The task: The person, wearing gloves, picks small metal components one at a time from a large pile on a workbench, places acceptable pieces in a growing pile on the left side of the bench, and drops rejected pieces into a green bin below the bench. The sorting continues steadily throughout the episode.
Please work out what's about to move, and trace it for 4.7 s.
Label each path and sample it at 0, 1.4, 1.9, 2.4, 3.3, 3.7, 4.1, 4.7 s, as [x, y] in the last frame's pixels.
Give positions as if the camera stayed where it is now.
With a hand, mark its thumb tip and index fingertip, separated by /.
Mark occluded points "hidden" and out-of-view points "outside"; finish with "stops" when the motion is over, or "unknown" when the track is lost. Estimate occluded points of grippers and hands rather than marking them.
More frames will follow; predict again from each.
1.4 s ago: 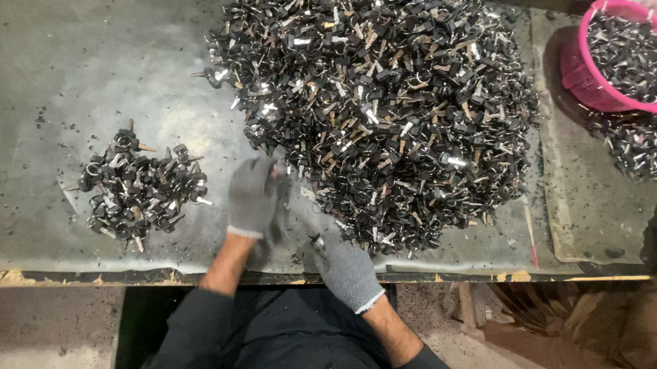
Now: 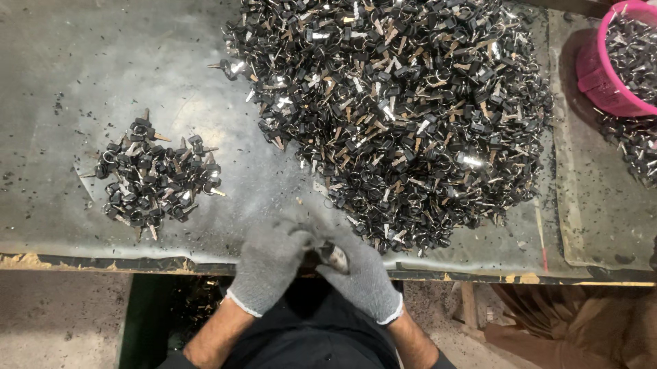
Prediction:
small knife with taped handle: [337, 257] [326, 233] [322, 228] [323, 232] [325, 239] [334, 237] [327, 255] [325, 237]
black-headed keys on a ring: [321, 249] [318, 225] [315, 220] [314, 217] [310, 224] [323, 229] [316, 230] [316, 221]
left hand: [301, 251]/[304, 237] [310, 236]/[310, 223] [310, 231]/[313, 214] [302, 239]/[316, 221] [309, 253]/[301, 229] [317, 228]/[310, 220] [306, 248]/[307, 226] [306, 238]/[304, 223]
right hand: [322, 272]/[324, 237] [327, 242]/[336, 237] [316, 242]/[317, 207] [325, 248]/[328, 235] [323, 250]/[332, 229] [331, 250]/[345, 238] [328, 266]/[338, 241] [321, 246]/[328, 229]

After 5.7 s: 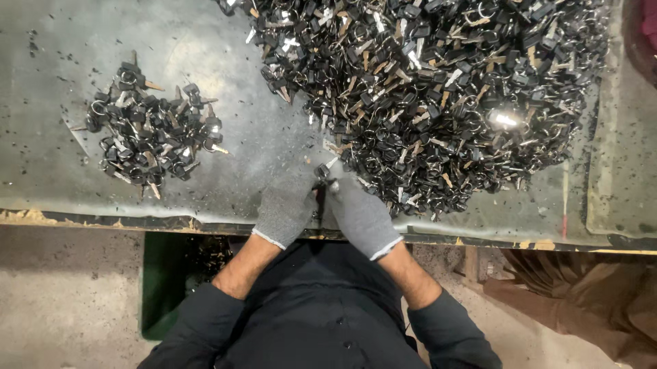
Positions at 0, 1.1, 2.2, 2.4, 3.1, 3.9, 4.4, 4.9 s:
small knife with taped handle: [334, 187] [337, 181] [333, 186] [332, 187] [330, 205] [329, 188] [333, 193] [336, 197]
black-headed keys on a ring: [322, 173] [322, 174] [325, 181] [322, 183] [223, 136] stops
black-headed keys on a ring: hidden hidden hidden hidden [337, 153] [325, 180] [324, 180] [326, 187]
left hand: [316, 189]/[318, 177] [314, 190]/[312, 178] [309, 200]/[320, 183] [309, 198]/[320, 182] [342, 160]/[344, 144] [312, 193]/[316, 181] [309, 189]/[320, 167] [312, 194]/[312, 184]
right hand: [328, 195]/[341, 192] [337, 189]/[346, 186] [333, 211]/[340, 200] [326, 203]/[333, 188] [333, 219]/[346, 169] [336, 198]/[345, 191] [341, 202]/[342, 193] [342, 205]/[352, 201]

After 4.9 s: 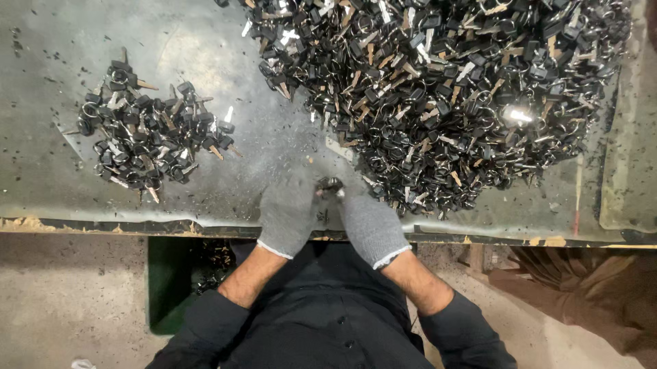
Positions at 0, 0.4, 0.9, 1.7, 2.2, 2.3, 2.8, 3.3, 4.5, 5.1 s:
small knife with taped handle: [340, 194] [327, 192] [343, 201] [329, 188] [340, 183] [338, 188] [333, 188] stops
black-headed keys on a ring: [330, 186] [331, 179] [318, 174] [328, 173] [324, 173] [325, 175] [331, 175] [333, 172] [249, 160] hidden
left hand: [315, 193]/[315, 183] [316, 194]/[312, 197] [312, 192]/[303, 172] [315, 189]/[320, 169] [321, 187]/[321, 169] [320, 187]/[321, 175] [322, 193]/[325, 175] [311, 193]/[321, 172] [309, 168]/[306, 159] [349, 193]/[347, 190]
right hand: [346, 202]/[355, 197] [329, 204]/[342, 196] [342, 211]/[345, 193] [335, 196]/[347, 189] [336, 196]/[343, 166] [336, 198]/[345, 187] [333, 197]/[345, 186] [323, 209]/[326, 201] [335, 210]/[345, 188] [340, 222]/[331, 208]

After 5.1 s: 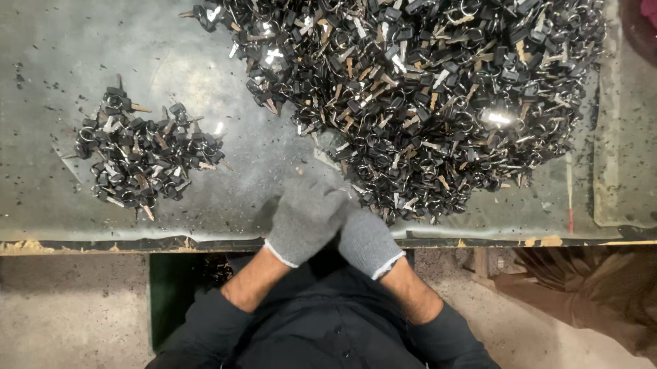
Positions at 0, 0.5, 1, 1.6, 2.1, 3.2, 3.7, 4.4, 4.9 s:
small knife with taped handle: [327, 202] [327, 197] [326, 202] [327, 197] [331, 198] [340, 192] [325, 201] [327, 204] [338, 204]
left hand: [341, 202]/[339, 200] [312, 204]/[312, 196] [316, 203]/[313, 196] [316, 201]/[316, 191] [314, 204]/[312, 190] [317, 196]/[317, 182] [311, 200]/[322, 179] [314, 209]/[312, 204] [325, 215]/[315, 205]
right hand: [337, 232]/[327, 218] [320, 209]/[329, 194] [340, 219]/[345, 203] [334, 210]/[334, 201] [333, 207]/[345, 206] [329, 203]/[333, 194] [337, 207]/[342, 199] [339, 212]/[345, 193] [335, 215]/[352, 209]

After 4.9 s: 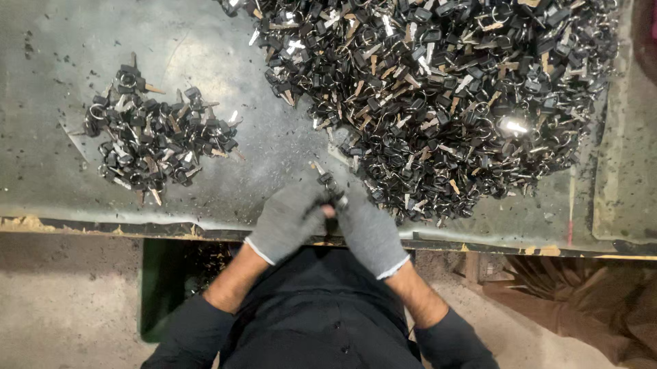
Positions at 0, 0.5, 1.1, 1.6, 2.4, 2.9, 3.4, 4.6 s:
small heap of black-headed keys: [156, 135] [156, 135] [156, 135] [156, 135] [156, 135] [157, 133] [160, 150] hidden
small knife with taped handle: [342, 201] [342, 202] [329, 192] [328, 194] [337, 192] [273, 202] [183, 151] [381, 217]
black-headed keys on a ring: [326, 181] [321, 181] [330, 179] [331, 173] [332, 186] [225, 169] hidden hidden
left hand: [330, 211]/[321, 200] [324, 194]/[316, 177] [318, 193]/[325, 177] [316, 194]/[325, 181] [323, 201]/[320, 196] [89, 106]/[68, 98] [150, 75]/[184, 80] [361, 164]/[339, 143]
right hand: [339, 212]/[356, 207] [340, 212]/[344, 196] [341, 201]/[348, 198] [328, 203]/[336, 188] [341, 204]/[348, 198] [262, 205]/[256, 178] [173, 167]/[134, 122] [376, 219]/[385, 207]

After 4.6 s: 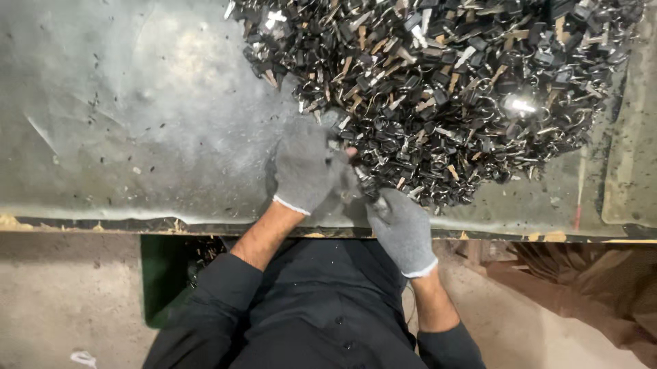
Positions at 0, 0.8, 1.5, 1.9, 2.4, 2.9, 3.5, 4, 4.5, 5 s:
small knife with taped handle: [378, 203] [346, 183] [342, 190] [331, 197] [333, 186] hidden hidden [329, 186] [347, 188] [341, 184]
black-headed keys on a ring: [337, 146] [308, 165] [331, 183] [322, 185] [324, 185] [319, 171] [318, 178] [326, 177] [332, 177] [326, 172]
left hand: [354, 149]/[330, 127] [308, 177]/[310, 169] [316, 196]/[330, 184] [311, 196]/[311, 182] [309, 193]/[311, 172] [307, 192]/[316, 179] [309, 193]/[305, 191] [315, 196]/[305, 198] [322, 187]/[320, 176] [312, 183]/[314, 171]
right hand: [372, 206]/[381, 192] [333, 188]/[343, 168] [339, 202]/[341, 177] [326, 206]/[341, 195] [336, 199]/[344, 190] [332, 202]/[336, 191] [340, 205]/[343, 186] [332, 198]/[342, 192] [347, 210]/[349, 201] [334, 192]/[342, 187]

